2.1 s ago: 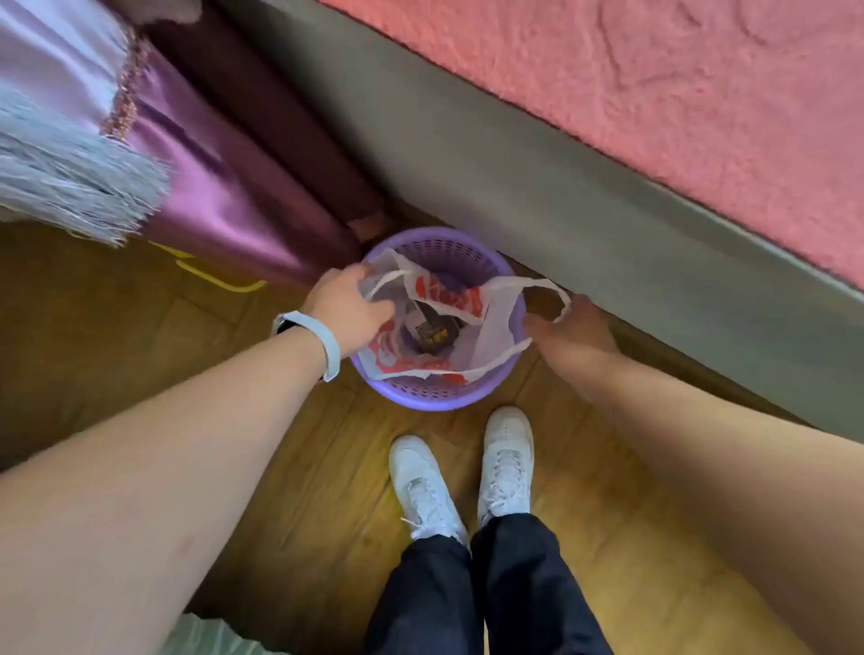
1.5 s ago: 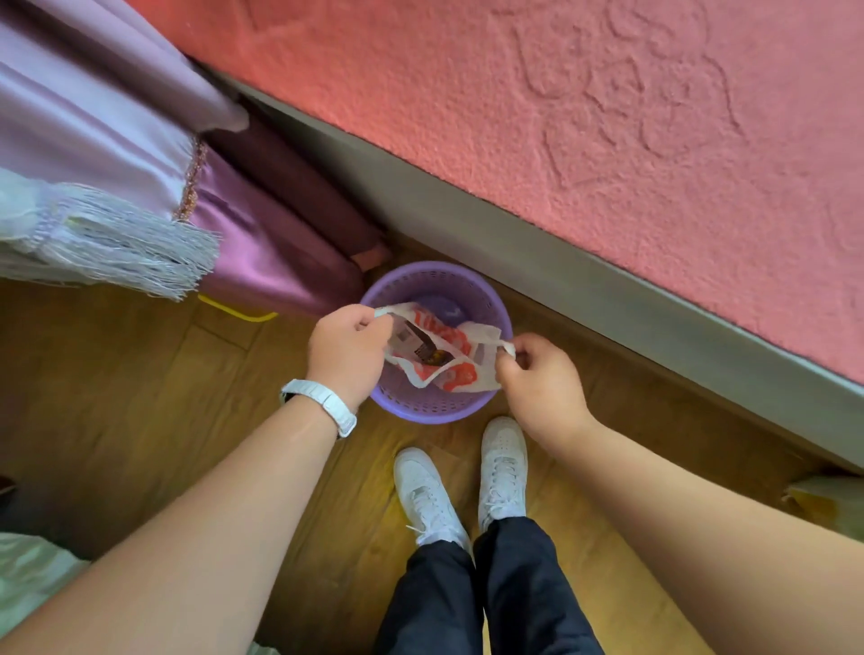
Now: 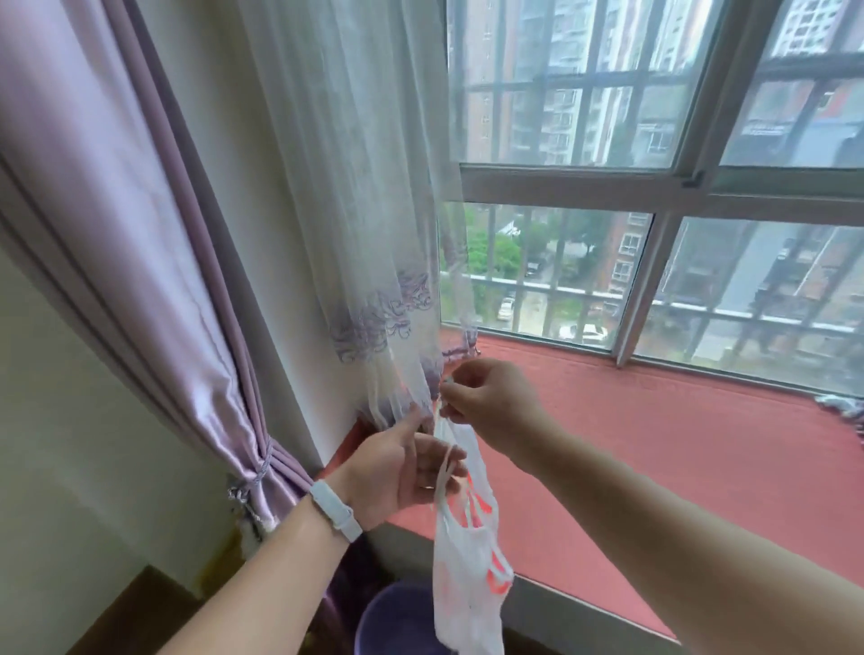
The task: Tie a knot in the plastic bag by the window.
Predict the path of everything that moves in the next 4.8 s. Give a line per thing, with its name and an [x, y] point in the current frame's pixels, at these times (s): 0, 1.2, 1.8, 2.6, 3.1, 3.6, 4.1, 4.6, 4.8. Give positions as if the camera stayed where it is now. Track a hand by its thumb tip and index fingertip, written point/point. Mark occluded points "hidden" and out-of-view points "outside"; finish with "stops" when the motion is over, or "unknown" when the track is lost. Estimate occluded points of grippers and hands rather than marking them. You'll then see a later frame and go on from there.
white plastic bag with red print: [467, 547] [528, 485] [511, 442] [472, 428] [484, 423] [501, 428] [501, 414] [496, 404] [488, 396]
left hand: [424, 402]/[466, 463] [493, 328]/[504, 345] [488, 367]/[509, 367] [456, 305]/[453, 321] [457, 300]/[461, 319] [468, 301]/[466, 324] [459, 313]/[460, 325] [422, 293]/[426, 305] [413, 289]/[414, 294]
right hand: [446, 389]/[447, 400] [502, 402]/[500, 418] [480, 285]/[486, 303] [463, 324]/[459, 339] [462, 346]/[452, 337] [490, 353]/[466, 311] [519, 285]/[521, 294] [543, 284]/[545, 281] [540, 277]/[548, 274]

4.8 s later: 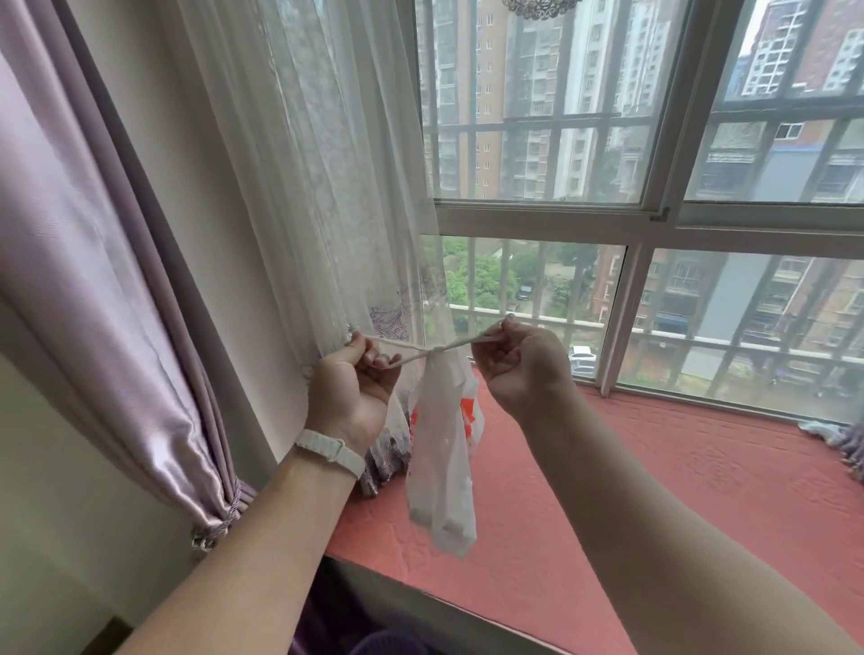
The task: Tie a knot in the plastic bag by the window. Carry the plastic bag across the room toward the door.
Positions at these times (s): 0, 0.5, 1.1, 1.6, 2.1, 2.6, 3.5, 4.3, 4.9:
white plastic bag with red print: [443, 446] [465, 472] [483, 485] [585, 531] [629, 498] [781, 588] hidden hidden hidden
left hand: [368, 335]/[365, 342] [314, 397]/[308, 402] [457, 369]/[465, 371] [554, 355]/[558, 368] [728, 370]/[718, 378] outside unknown
right hand: [496, 321]/[502, 319] [575, 388]/[585, 381] [485, 370]/[487, 377] [549, 351]/[551, 360] [623, 498]/[645, 431] [801, 572]/outside unknown

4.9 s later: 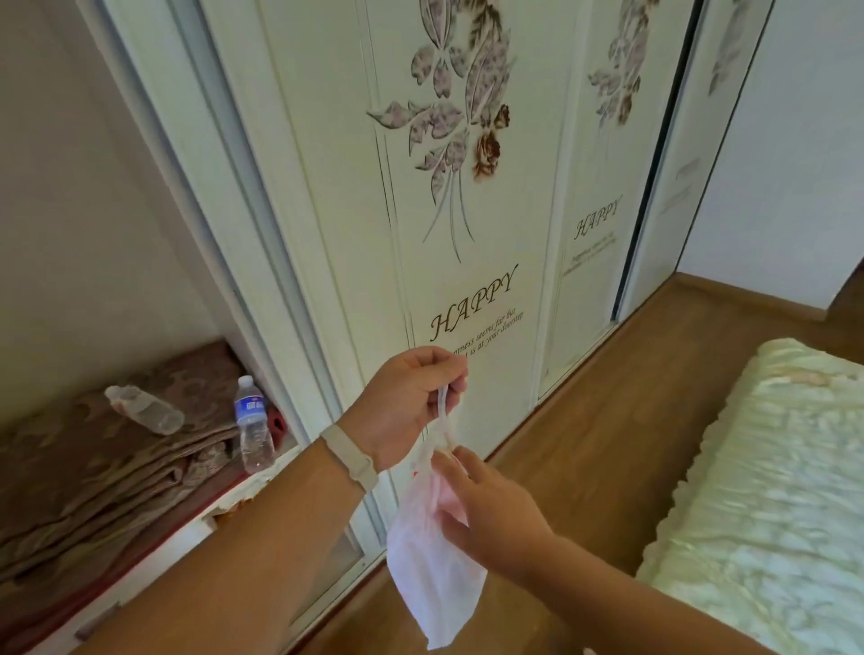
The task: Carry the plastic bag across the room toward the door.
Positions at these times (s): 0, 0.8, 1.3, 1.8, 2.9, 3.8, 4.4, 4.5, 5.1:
white plastic bag with red print: [433, 554] [580, 299] [627, 239] [725, 225] [796, 162] outside outside outside outside
left hand: [463, 364]/[464, 375] [607, 194]/[605, 196] [685, 161]/[680, 170] [774, 150]/[774, 159] [854, 105]/[851, 113] outside outside outside outside
right hand: [432, 510]/[429, 454] [570, 296]/[579, 274] [627, 246]/[640, 233] [722, 224]/[730, 217] [799, 166]/[808, 161] outside outside outside outside

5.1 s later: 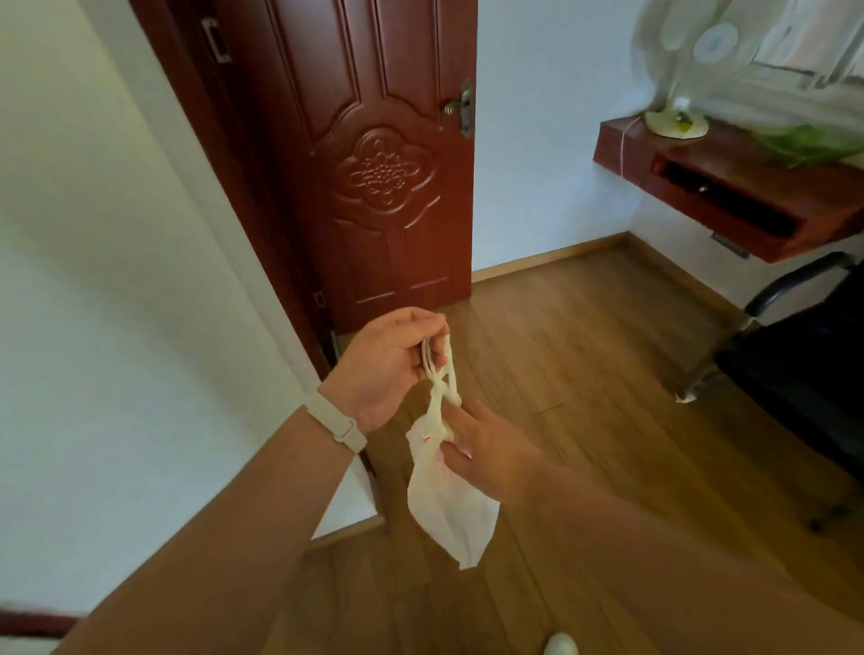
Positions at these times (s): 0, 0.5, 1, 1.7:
white plastic bag with red print: [450, 493] [485, 381] [425, 329] [417, 360]
left hand: [441, 320]/[450, 336] [452, 260]/[460, 268] [401, 245]/[408, 248] [391, 320]/[393, 325]
right hand: [439, 442]/[435, 407] [457, 364]/[446, 342] [415, 340]/[407, 328] [415, 374]/[404, 371]

